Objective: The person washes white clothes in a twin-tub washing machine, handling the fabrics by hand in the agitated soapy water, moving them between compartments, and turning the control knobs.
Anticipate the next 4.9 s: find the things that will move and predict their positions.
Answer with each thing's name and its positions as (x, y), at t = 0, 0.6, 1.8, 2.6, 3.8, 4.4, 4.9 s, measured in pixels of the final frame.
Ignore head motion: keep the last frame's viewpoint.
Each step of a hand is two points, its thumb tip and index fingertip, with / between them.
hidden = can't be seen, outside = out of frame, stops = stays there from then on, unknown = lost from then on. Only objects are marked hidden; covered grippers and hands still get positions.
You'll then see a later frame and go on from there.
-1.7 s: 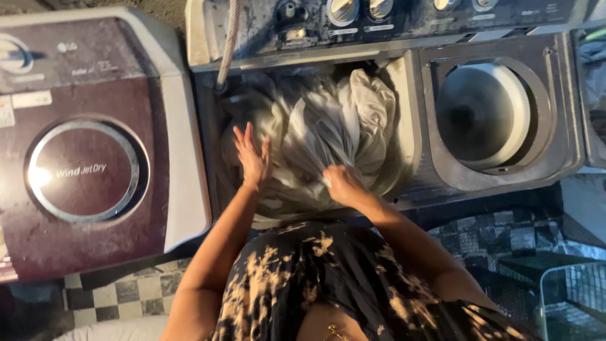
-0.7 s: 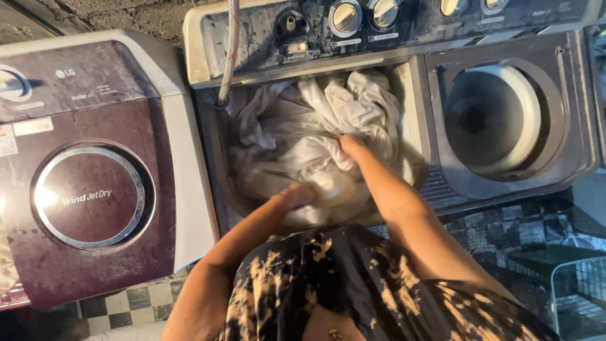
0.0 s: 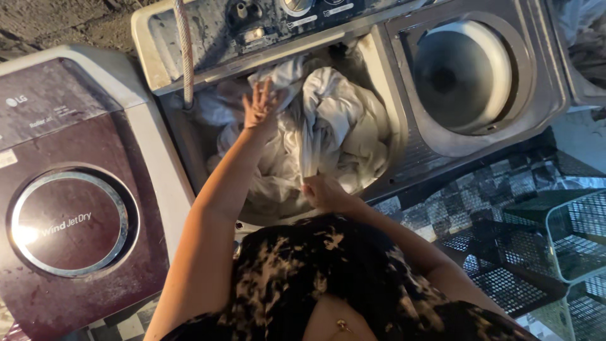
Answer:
bunch of wet white clothes: (303, 137) (300, 124) (300, 123) (299, 125) (303, 127) (292, 130) (292, 121)
left hand: (274, 119)/(280, 94) (290, 157)/(284, 153) (327, 187)/(327, 182) (254, 137)/(243, 112) (261, 160)/(251, 118) (289, 169)/(258, 145) (284, 144)/(254, 156)
right hand: (306, 187)/(312, 190) (289, 108)/(308, 82) (305, 110)/(322, 107) (324, 175)/(330, 151) (310, 177)/(323, 131) (311, 139)/(312, 110) (290, 161)/(295, 147)

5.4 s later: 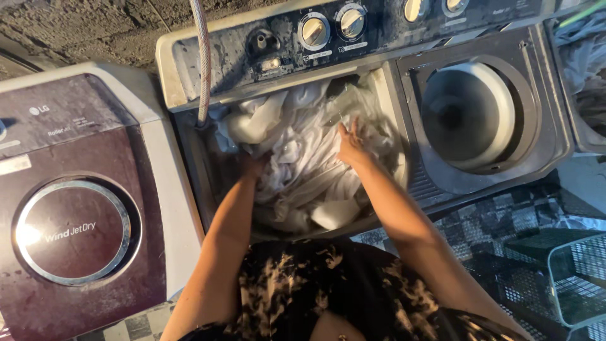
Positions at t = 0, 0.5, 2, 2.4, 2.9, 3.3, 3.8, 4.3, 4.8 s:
bunch of wet white clothes: (308, 153) (308, 154) (301, 153) (303, 155) (302, 149) (302, 156) (294, 156) (296, 153) (297, 163)
left hand: (272, 149)/(251, 143) (276, 165)/(240, 164) (265, 203)/(240, 195) (282, 195)/(268, 197) (286, 174)/(273, 172) (254, 154)/(239, 143) (288, 196)/(250, 187) (273, 164)/(250, 150) (259, 147)/(229, 135)
right hand: (334, 155)/(335, 126) (324, 181)/(325, 171) (288, 200)/(292, 198) (275, 162)/(278, 166) (312, 171)/(324, 165) (304, 153)/(305, 135) (324, 172)/(330, 163) (308, 182)/(310, 171) (304, 125)/(316, 107)

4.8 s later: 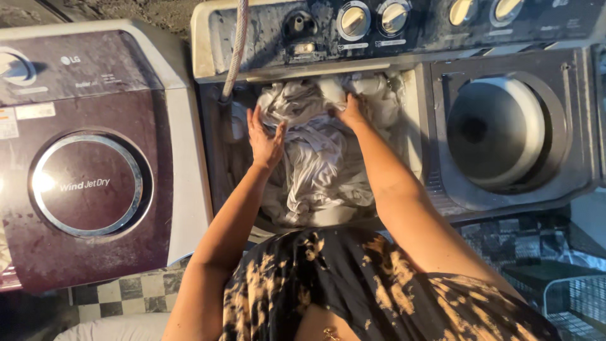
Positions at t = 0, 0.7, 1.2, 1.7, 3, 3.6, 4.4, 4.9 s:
bunch of wet white clothes: (317, 147) (323, 143) (317, 143) (323, 142) (335, 131) (333, 134) (325, 126) (325, 128)
left hand: (282, 124)/(255, 107) (265, 132)/(249, 128) (297, 195)/(291, 190) (338, 178)/(343, 178) (322, 171)/(323, 180) (299, 110)/(293, 103) (311, 160)/(305, 168) (291, 148)/(289, 142)
right hand: (330, 110)/(346, 93) (318, 196)/(334, 179) (307, 142)/(325, 137) (339, 141)/(349, 132) (356, 126)/(371, 114) (344, 156)/(349, 155) (333, 124)/(366, 109) (344, 116)/(349, 113)

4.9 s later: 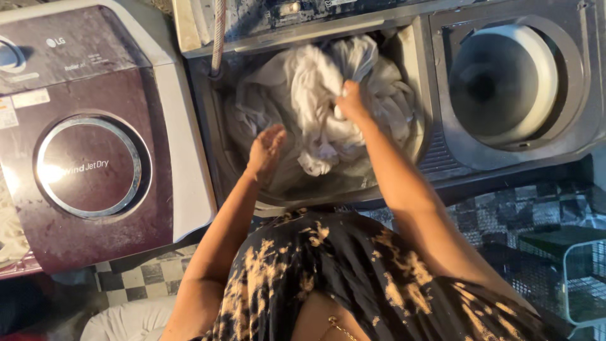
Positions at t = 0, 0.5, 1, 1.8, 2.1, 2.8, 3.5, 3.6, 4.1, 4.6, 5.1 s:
bunch of wet white clothes: (320, 109) (321, 117) (321, 109) (318, 115) (322, 117) (300, 111) (302, 117) (308, 118) (317, 116) (298, 120) (297, 129)
left hand: (284, 133)/(282, 126) (301, 112)/(287, 95) (296, 159)/(271, 141) (297, 120)/(276, 98) (273, 123)/(245, 109) (282, 129)/(258, 116) (307, 131)/(306, 127) (310, 151)/(307, 147) (277, 160)/(274, 148) (287, 164)/(270, 157) (256, 156)/(231, 149)
right hand: (339, 95)/(344, 91) (329, 161)/(340, 139) (346, 96)/(364, 85) (347, 137)/(353, 142) (329, 153)/(339, 156) (322, 125)/(328, 125) (332, 90)/(328, 69) (339, 91)/(330, 66) (317, 162)/(323, 159) (298, 118)/(299, 96) (340, 164)/(348, 160)

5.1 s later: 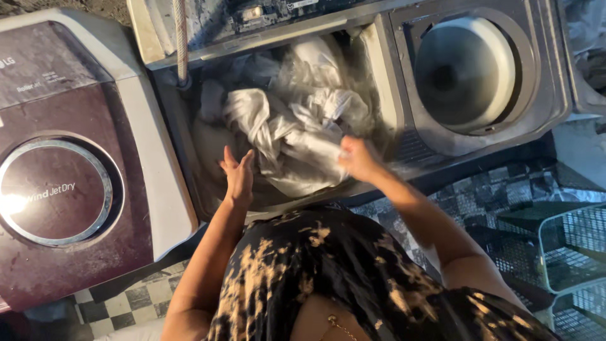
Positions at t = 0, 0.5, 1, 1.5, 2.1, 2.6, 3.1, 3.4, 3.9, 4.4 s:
bunch of wet white clothes: (295, 123) (304, 108) (301, 114) (300, 109) (316, 111) (305, 100) (301, 105) (310, 108) (319, 112) (313, 98)
left hand: (253, 152)/(228, 146) (301, 131)/(288, 117) (281, 131)/(270, 124) (317, 169)/(313, 164) (252, 99)/(250, 84) (254, 132)/(250, 125) (329, 162)/(326, 158) (310, 152)/(319, 161) (278, 128)/(274, 108) (308, 167)/(302, 164)
right hand: (338, 157)/(346, 153) (307, 146)/(333, 114) (307, 125)/(319, 111) (349, 140)/(349, 132) (320, 138)/(348, 130) (301, 93)/(312, 95) (281, 112)/(287, 108) (299, 152)/(298, 144) (326, 119)/(354, 105) (308, 89)/(309, 75)

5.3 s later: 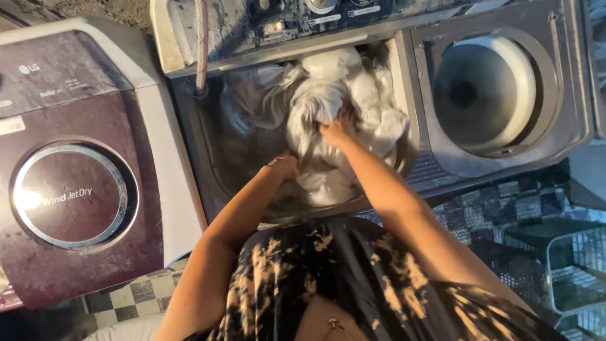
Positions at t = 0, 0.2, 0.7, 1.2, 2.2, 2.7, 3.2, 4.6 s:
bunch of wet white clothes: (317, 121) (317, 124) (308, 123) (303, 126) (311, 130) (319, 130) (312, 138) (306, 123)
left hand: (301, 175)/(295, 167) (313, 172)/(309, 167) (256, 137)/(251, 119) (307, 173)/(300, 170) (275, 153)/(252, 137) (300, 125)/(282, 121) (274, 124)/(260, 116) (291, 135)/(283, 111)
right hand: (316, 124)/(342, 103) (318, 110)/(336, 85) (310, 183)/(306, 179) (332, 138)/(335, 127) (304, 178)/(303, 163) (350, 161)/(363, 125) (307, 165)/(310, 160) (289, 171)/(291, 166)

